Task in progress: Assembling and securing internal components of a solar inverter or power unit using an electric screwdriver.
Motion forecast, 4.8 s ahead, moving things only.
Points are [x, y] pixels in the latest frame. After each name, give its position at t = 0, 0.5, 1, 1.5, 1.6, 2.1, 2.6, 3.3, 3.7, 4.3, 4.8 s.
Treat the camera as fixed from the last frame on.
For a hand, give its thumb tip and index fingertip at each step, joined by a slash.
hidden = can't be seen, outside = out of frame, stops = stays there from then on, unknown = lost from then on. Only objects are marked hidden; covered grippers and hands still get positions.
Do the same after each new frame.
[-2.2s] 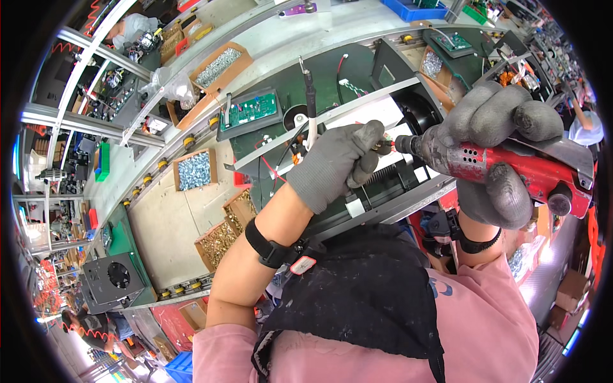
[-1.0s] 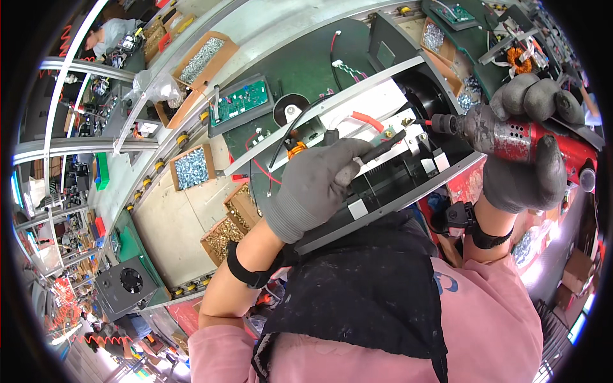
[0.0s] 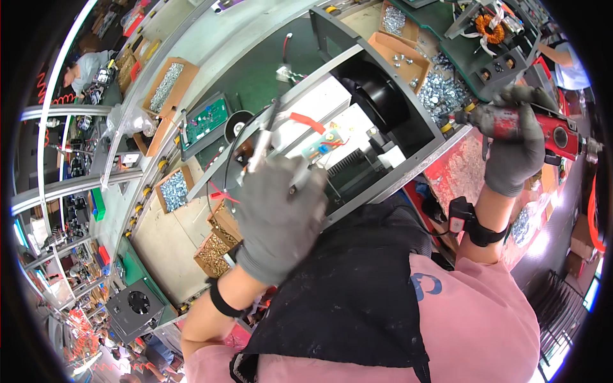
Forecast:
red power screwdriver: [527, 127] [474, 162] [479, 181] [479, 181] [479, 181] [467, 166] [473, 198] [415, 229] [487, 180] [499, 131] [481, 121]
dark gray inverter chassis: [330, 148] [326, 153] [310, 133] [329, 160] stops
thick white cable with black sleeve: [266, 129] [269, 143] [269, 143] [269, 143] [269, 143] [269, 143] [269, 143] [269, 143] [269, 143] [253, 137] [266, 144]
brass bolt: hidden hidden hidden hidden [378, 182] hidden hidden [315, 186] [346, 173] [358, 142] [352, 136]
left hand: [313, 192]/[316, 162] [347, 217]/[341, 200] [265, 148]/[243, 138] [382, 178]/[378, 165] [384, 156]/[398, 172] [330, 206]/[341, 206] [306, 181]/[325, 181] [325, 193]/[313, 170] [340, 171]/[316, 174] [267, 163]/[242, 134] [268, 152]/[275, 135]
right hand: [524, 114]/[526, 89] [464, 169]/[476, 161] [349, 177]/[336, 169] [448, 169]/[450, 160] [418, 188]/[421, 172] [461, 171]/[470, 168] [535, 217]/[527, 129] [458, 253]/[451, 181] [537, 203]/[534, 129] [550, 136]/[531, 78] [537, 120]/[508, 57]

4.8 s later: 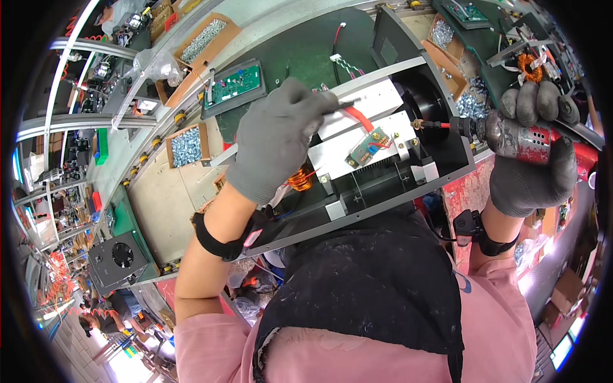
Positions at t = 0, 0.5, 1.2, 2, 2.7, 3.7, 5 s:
red power screwdriver: [529, 144] [502, 124] [431, 164] [409, 193] [417, 168] [418, 171] [335, 176]
dark gray inverter chassis: [356, 158] [349, 167] [334, 173] [329, 175] [318, 170] [299, 181] [265, 191]
thick white cable with black sleeve: [321, 110] [330, 136] [336, 147] [334, 146] [318, 144] [301, 143] hidden
brass bolt: [417, 124] [390, 125] [336, 157] [321, 162] [322, 162] hidden hidden
left hand: [316, 121]/[327, 105] [323, 129]/[330, 130] [332, 123]/[331, 110] [325, 126]/[331, 111] [310, 136]/[317, 122] [301, 105]/[286, 100] [323, 153]/[332, 136]
right hand: [570, 156]/[559, 101] [546, 135]/[531, 82] [409, 175]/[411, 126] [368, 191]/[373, 166] [367, 166]/[378, 135] [368, 171]/[377, 135] [316, 176]/[302, 150]

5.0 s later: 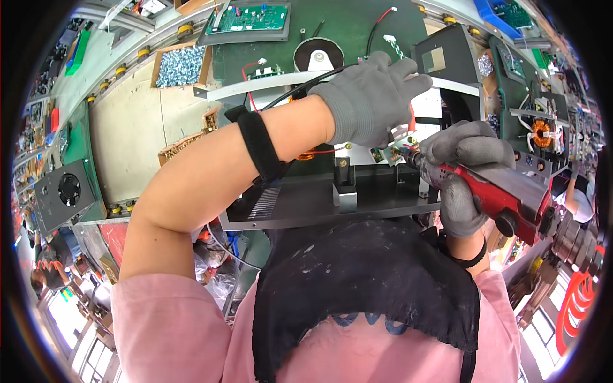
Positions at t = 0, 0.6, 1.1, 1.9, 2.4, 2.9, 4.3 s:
red power screwdriver: [488, 190] [471, 204] [488, 183] [510, 182] [515, 167] [521, 154] [528, 168]
dark gray inverter chassis: [359, 158] [342, 165] [351, 164] [371, 162] [373, 163] [372, 163] [414, 147]
thick white cable with black sleeve: hidden hidden hidden hidden hidden [403, 133] [437, 111]
brass bolt: hidden hidden [390, 157] [429, 141] hidden hidden hidden
left hand: [383, 130]/[400, 118] [372, 135]/[391, 117] [380, 131]/[408, 107] [391, 142]/[413, 111] [395, 140]/[417, 110] [397, 126]/[423, 111] [410, 79]/[421, 47]
right hand: [437, 169]/[462, 146] [425, 178]/[449, 161] [455, 171]/[474, 141] [476, 174]/[495, 152] [491, 157]/[507, 140] [491, 145]/[504, 118] [522, 155]/[531, 126]

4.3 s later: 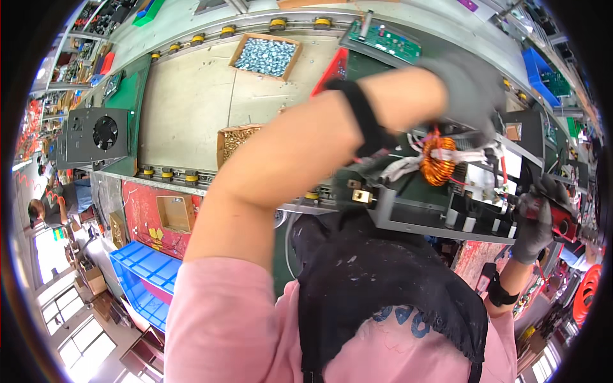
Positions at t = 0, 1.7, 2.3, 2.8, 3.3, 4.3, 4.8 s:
red power screwdriver: [551, 215] [550, 226] [561, 286] [372, 379] [165, 345] [144, 331] [153, 308]
small silver screw: hidden hidden hidden [297, 248] [208, 267] [164, 283] hidden
left hand: [485, 131]/[495, 108] [348, 100]/[345, 97] [340, 122]/[349, 118] [303, 255]/[310, 249] [209, 274]/[206, 264] [189, 261]/[193, 252] [171, 207]/[173, 205]
right hand: [548, 204]/[557, 183] [540, 206]/[552, 195] [561, 294]/[588, 264] [374, 376]/[370, 382] [173, 343]/[150, 330] [154, 333]/[133, 320] [149, 321]/[126, 297]

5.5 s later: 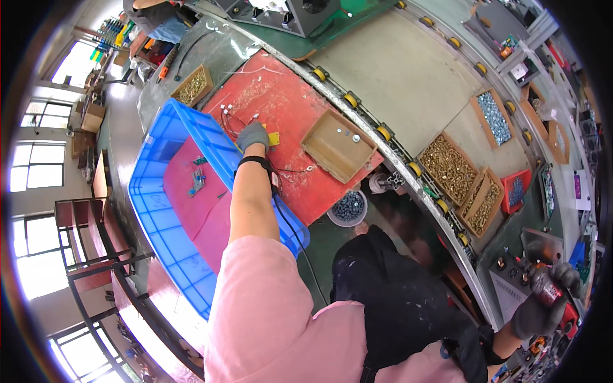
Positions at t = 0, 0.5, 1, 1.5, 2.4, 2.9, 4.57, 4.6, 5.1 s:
red power screwdriver: [554, 295] [552, 300] [552, 333] hidden [568, 326] [568, 320] hidden hidden hidden
yellow insulating plate: hidden [282, 147] [423, 132] [556, 309] [545, 307] stops
small silver screw: hidden hidden hidden hidden hidden hidden [550, 314] [550, 314] [561, 322]
left hand: [259, 132]/[257, 128] [286, 151]/[278, 138] [414, 119]/[401, 122] [560, 302]/[558, 295] [541, 309]/[548, 296] [540, 309]/[547, 296] [557, 308]/[550, 314] stops

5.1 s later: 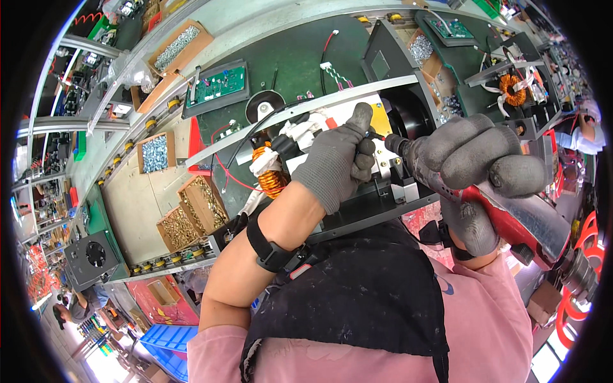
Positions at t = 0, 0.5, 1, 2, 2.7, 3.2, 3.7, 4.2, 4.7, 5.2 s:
red power screwdriver: [488, 201] [485, 205] [490, 200] [455, 123] [455, 123] [483, 186] [385, 200] [441, 175] [435, 60] [422, 62]
dark gray inverter chassis: [345, 166] [345, 166] [345, 166] [331, 171] stops
small silver screw: hidden hidden hidden hidden hidden [369, 139] [304, 153] [317, 141] hidden hidden
left hand: [361, 103]/[369, 136] [356, 103]/[361, 136] [352, 117]/[366, 145] [380, 216]/[384, 216] [353, 133]/[365, 144] [356, 118]/[369, 139] [315, 120]/[329, 145] [325, 129]/[341, 149] [332, 137]/[347, 153] [341, 140]/[353, 149]
right hand: [459, 222]/[493, 173] [450, 229]/[492, 183] [453, 211]/[488, 172] [394, 124]/[402, 105] [410, 128]/[419, 89] [489, 208]/[520, 128] [405, 231]/[418, 156] [416, 167]/[436, 107] [396, 64]/[396, 36] [387, 68]/[387, 46]

